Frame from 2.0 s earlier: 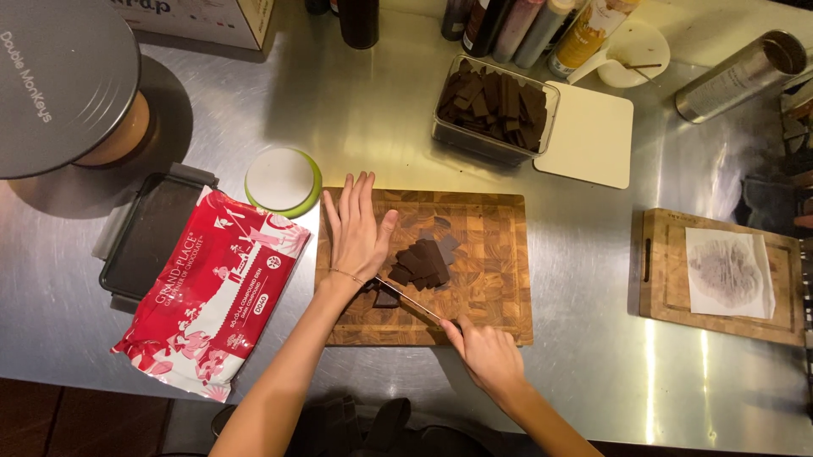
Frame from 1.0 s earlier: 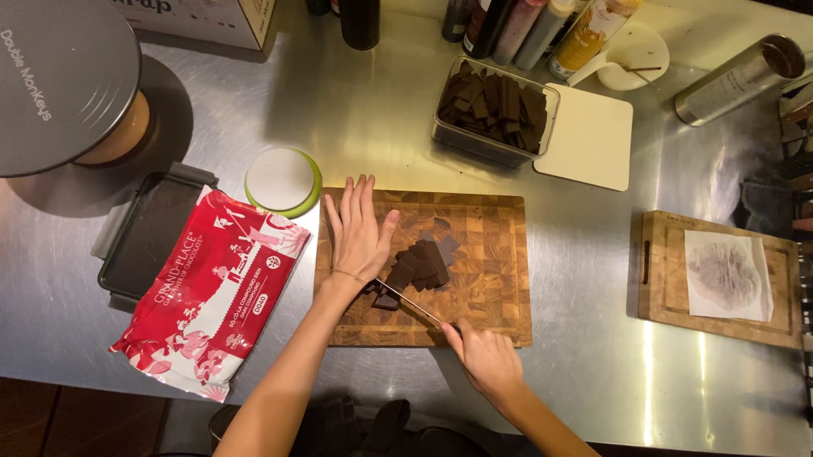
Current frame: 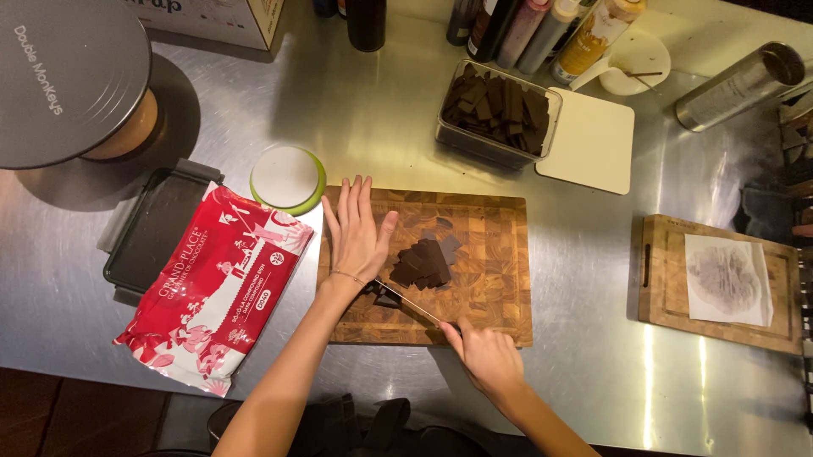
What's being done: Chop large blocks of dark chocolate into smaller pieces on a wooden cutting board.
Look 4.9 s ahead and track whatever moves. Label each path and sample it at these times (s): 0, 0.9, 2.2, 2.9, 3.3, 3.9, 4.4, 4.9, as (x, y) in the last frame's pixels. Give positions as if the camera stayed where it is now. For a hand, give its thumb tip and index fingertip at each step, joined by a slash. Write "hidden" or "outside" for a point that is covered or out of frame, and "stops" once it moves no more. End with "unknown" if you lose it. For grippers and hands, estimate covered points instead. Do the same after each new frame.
black-handled kitchen knife: (426, 314) (424, 312) (430, 307) (430, 289) (428, 312) (423, 302) stops
left hand: (396, 213)/(365, 178) (392, 210)/(360, 176) (390, 204)/(362, 172) (400, 301)/(378, 277) (386, 216)/(373, 193) (402, 207)/(389, 183) (401, 208)/(383, 178) (400, 210)/(381, 182)
right hand: (444, 328)/(466, 335) (443, 326)/(460, 332) (441, 316)/(464, 325) (453, 308)/(461, 322) (440, 325)/(466, 332) stops

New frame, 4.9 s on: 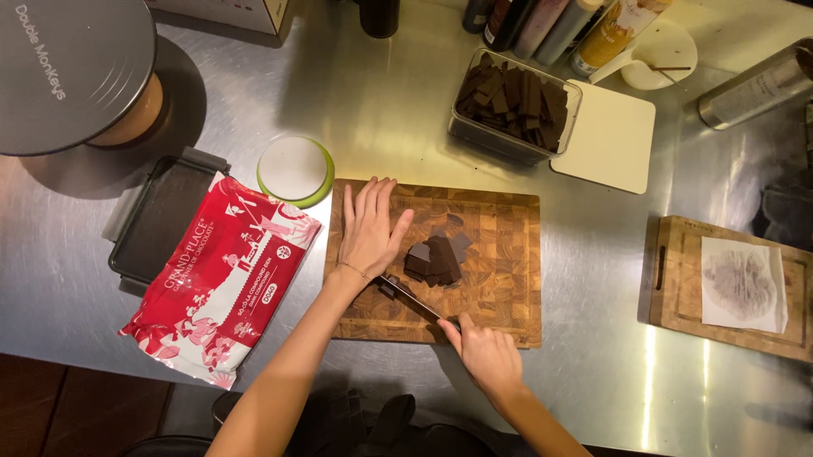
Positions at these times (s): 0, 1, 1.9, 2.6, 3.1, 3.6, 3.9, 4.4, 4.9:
left hand: (411, 212)/(391, 180) (399, 214)/(386, 182) (404, 218)/(385, 183) (395, 307)/(380, 290) (398, 310)/(380, 288) (399, 217)/(385, 196) (407, 214)/(393, 189) (391, 290)/(384, 285) (389, 308)/(396, 292)

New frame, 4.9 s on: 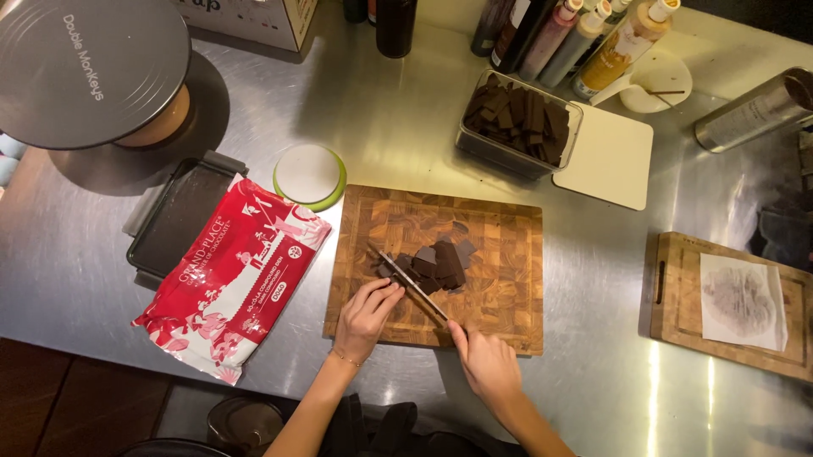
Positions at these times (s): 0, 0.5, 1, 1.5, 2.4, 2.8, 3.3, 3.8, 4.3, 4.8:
black-handled kitchen knife: (432, 306) (427, 306) (431, 304) (427, 306) (434, 309) (427, 316) (441, 320) (474, 334) (485, 335) (490, 329)
pile of chopped dark chocolate: (434, 265) (434, 265) (434, 265) (434, 265) (434, 265) (434, 265) (434, 265) (434, 265) (434, 265) (441, 282)
left hand: (391, 300)/(398, 284) (391, 296)/(399, 284) (392, 298)/(397, 286) (390, 299)/(394, 287) (394, 304)/(398, 289) (393, 298)/(395, 287) (402, 312)/(402, 300) (441, 336)/(439, 299) (438, 330)/(443, 308) (425, 284)/(416, 263)
right hand: (453, 327)/(469, 339) (444, 325)/(465, 335) (452, 323)/(460, 329) (448, 325)/(466, 338) (451, 329)/(464, 341) (446, 338)/(464, 350) (458, 341)/(477, 348) (477, 358)/(515, 365) (488, 357)/(526, 358) (526, 358)/(520, 401)

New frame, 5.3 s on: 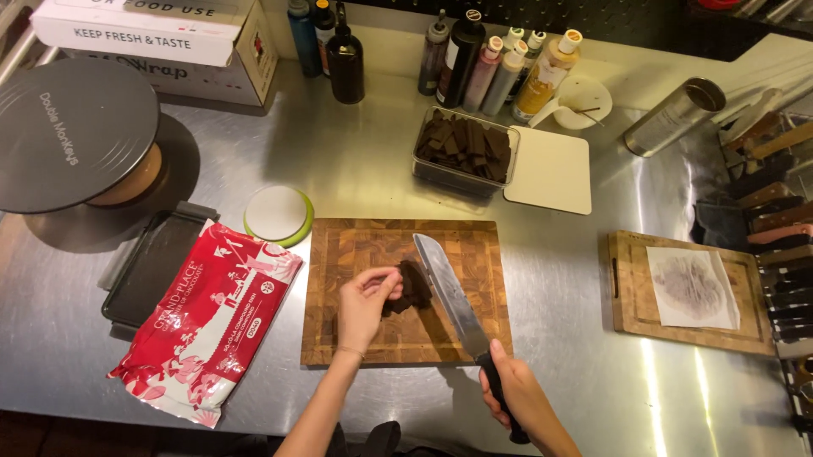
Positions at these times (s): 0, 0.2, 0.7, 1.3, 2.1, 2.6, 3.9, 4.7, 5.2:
black-handled kitchen knife: (467, 330) (463, 323) (449, 321) (453, 291) (483, 311) (459, 277) (486, 294) (494, 252) (494, 252)
clear plastic container of chocolate: (464, 151) (464, 151) (464, 151) (464, 151) (464, 151) (464, 151) (464, 151) (462, 146) (551, 269)
left hand: (389, 273)/(392, 268) (399, 274)/(396, 264) (401, 264)/(405, 257) (375, 265)/(367, 245) (376, 277)/(374, 268) (402, 267)/(415, 260) (403, 280)/(396, 261) (400, 367)/(403, 358) (416, 321)/(419, 299)
right hand: (496, 343)/(487, 389) (492, 338)/(484, 382) (476, 335)/(466, 379) (468, 318)/(497, 317) (511, 342)/(540, 334) (487, 299)/(456, 342) (489, 310)/(505, 318) (506, 163)/(506, 161) (630, 316)/(631, 297)

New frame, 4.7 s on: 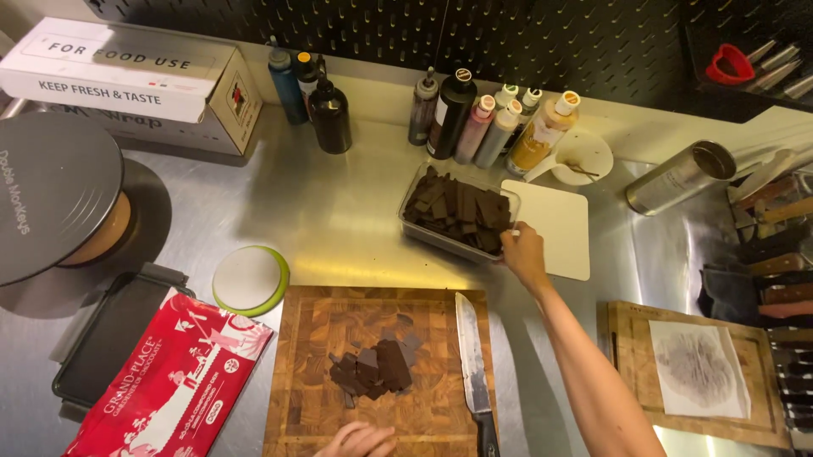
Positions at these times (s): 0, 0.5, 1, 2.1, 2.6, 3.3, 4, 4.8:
clear plastic container of chocolate: (457, 213) (554, 366) outside outside outside stops
pile of chopped dark chocolate: (375, 368) (375, 368) (409, 320) (389, 338) (399, 322) (390, 333) (390, 333) (391, 317)
left hand: (385, 455)/(389, 443) (400, 422)/(404, 397) (414, 355)/(425, 299) (423, 418)/(418, 402) (396, 350)/(382, 299) (396, 403)/(386, 369) outside/(367, 436) (362, 343)/(364, 320)
right hand: (505, 232)/(505, 227) (644, 428)/(644, 401) outside/(474, 454) outside/(456, 451) (454, 394)/(449, 378) (447, 389)/(445, 369) outside/(377, 429) (381, 349)/(373, 318)

